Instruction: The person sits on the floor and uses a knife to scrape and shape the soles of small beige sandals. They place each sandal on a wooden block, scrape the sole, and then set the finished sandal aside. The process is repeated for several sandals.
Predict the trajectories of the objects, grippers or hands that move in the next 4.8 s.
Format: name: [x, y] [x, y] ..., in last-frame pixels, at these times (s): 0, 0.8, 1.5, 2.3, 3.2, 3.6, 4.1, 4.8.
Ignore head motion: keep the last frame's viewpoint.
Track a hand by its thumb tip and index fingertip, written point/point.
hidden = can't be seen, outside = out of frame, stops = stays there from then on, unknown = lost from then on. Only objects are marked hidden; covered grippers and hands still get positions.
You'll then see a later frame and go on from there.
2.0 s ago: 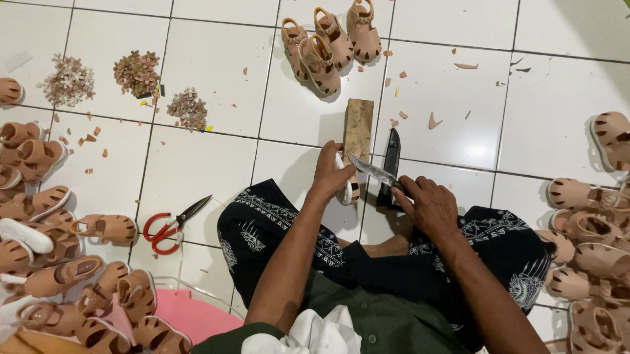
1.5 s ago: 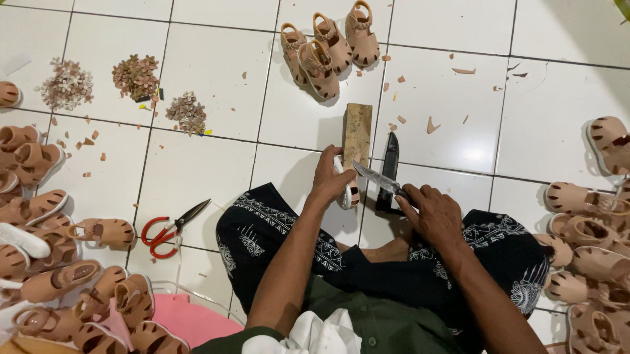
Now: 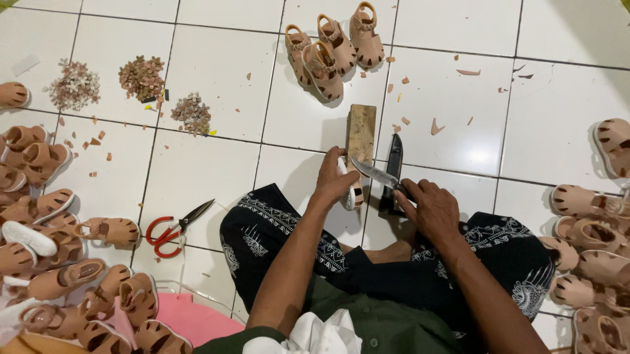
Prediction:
right hand: [395, 194]/[404, 183] [398, 198]/[406, 188] [395, 191]/[404, 180] [403, 181]/[408, 181] [400, 192]/[408, 185] [396, 188]/[404, 179] [391, 181]/[398, 174] [403, 185]/[409, 184]

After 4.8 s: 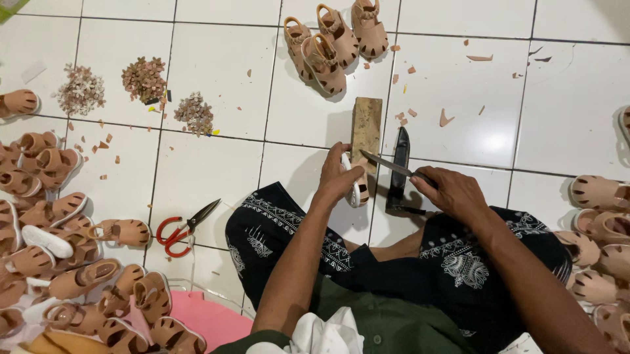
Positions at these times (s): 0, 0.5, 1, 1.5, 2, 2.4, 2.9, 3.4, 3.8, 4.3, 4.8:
knife with black handle: [396, 168] [413, 157] [409, 163] [387, 173] [452, 72] [542, 144] [603, 188] [484, 127] [447, 133] [426, 148] [427, 149]
small beige sandal with white sole: [356, 184] [355, 180] [340, 196] [349, 191] [415, 46] stops
small beige sandal with white sole: [598, 193] [598, 193] [598, 193] [598, 193] [598, 193] [598, 193] [584, 196] [447, 176] [374, 201] [381, 210] [389, 200]
left hand: [361, 170]/[347, 144] [360, 170]/[340, 142] [335, 198]/[335, 164] [333, 184]/[342, 160] [324, 186]/[341, 175] [319, 188]/[336, 183] [313, 190]/[327, 187] [384, 222]/[367, 180] [361, 216]/[363, 193] [365, 223]/[371, 201] [391, 219]/[377, 199]
right hand: [412, 179]/[419, 177] [429, 175]/[424, 187] [414, 187]/[418, 193] [365, 207]/[373, 209] [423, 110]/[422, 116] [514, 173]/[517, 183] [581, 189]/[602, 192] [466, 177]/[478, 171] [421, 183]/[426, 178] [404, 202]/[417, 202] [402, 202]/[416, 200]

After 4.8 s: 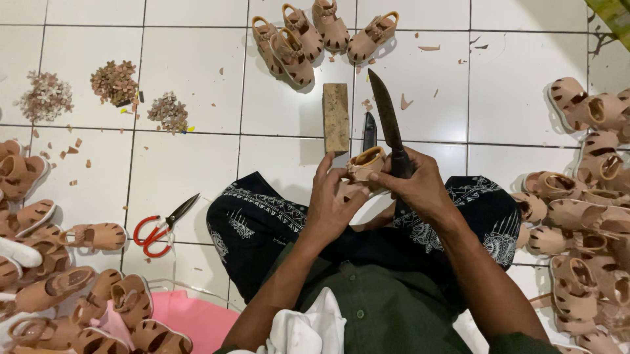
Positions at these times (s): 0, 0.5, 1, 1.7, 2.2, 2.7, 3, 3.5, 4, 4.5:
knife with black handle: [390, 125] [392, 121] [386, 124] [365, 164] [364, 133] [363, 136] [362, 137] [359, 160] [360, 160] [366, 159]
small beige sandal with white sole: [361, 174] [367, 171] [365, 171] [352, 183] [349, 164] [346, 166] [347, 164] [344, 166] stops
left hand: [365, 193]/[351, 177] [367, 185]/[362, 187] [366, 184]/[360, 187] [349, 182]/[346, 183] [337, 150]/[334, 151] [330, 150]/[320, 146] [333, 149]/[323, 148] [333, 149]/[324, 151] [337, 156]/[322, 150] [336, 156]/[324, 151]
right hand: [372, 175]/[385, 173] [374, 172]/[387, 170] [373, 174]/[385, 173] [366, 195]/[373, 169] [354, 165]/[364, 153] [352, 169]/[362, 162] [366, 158]/[371, 156] [378, 171]/[381, 172] [379, 170]/[385, 163] [383, 171]/[388, 159]

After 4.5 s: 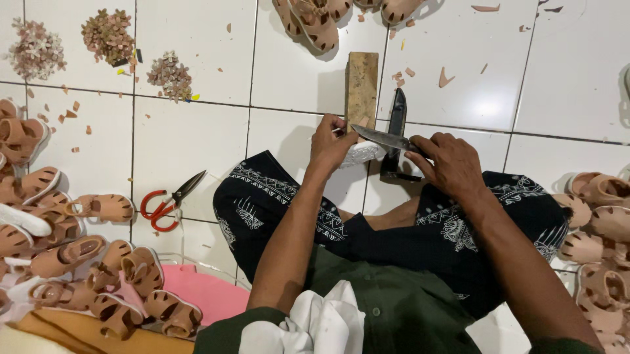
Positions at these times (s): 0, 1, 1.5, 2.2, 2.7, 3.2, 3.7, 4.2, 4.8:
knife with black handle: [390, 141] [390, 138] [388, 136] [381, 132] [381, 132] [375, 127] [388, 135] [385, 132] [375, 129]
right hand: [408, 156]/[415, 143] [409, 153]/[415, 140] [406, 151]/[412, 135] [399, 148]/[406, 131] [398, 148]/[405, 131] [391, 140]/[395, 129] [404, 152]/[409, 134] [400, 149]/[406, 131] [391, 143]/[396, 129]

